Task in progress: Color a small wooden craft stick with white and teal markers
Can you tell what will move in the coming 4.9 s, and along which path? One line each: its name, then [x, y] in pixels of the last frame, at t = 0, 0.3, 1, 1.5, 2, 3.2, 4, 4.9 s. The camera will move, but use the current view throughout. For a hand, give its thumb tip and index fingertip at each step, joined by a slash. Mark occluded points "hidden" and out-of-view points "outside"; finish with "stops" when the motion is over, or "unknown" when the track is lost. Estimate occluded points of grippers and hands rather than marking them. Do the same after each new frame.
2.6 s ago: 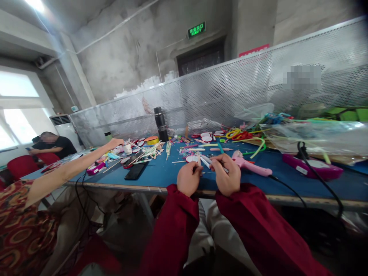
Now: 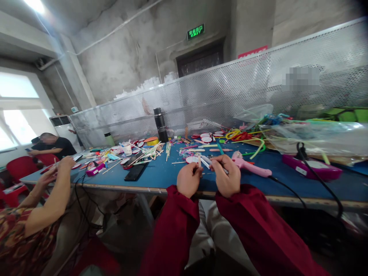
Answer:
left hand: [202, 168]/[201, 175] [202, 168]/[201, 175] [202, 168]/[202, 176] [203, 168]/[202, 176] [202, 168]/[201, 176] [203, 172]/[203, 174] [202, 176]/[203, 173] [202, 172]/[203, 174]

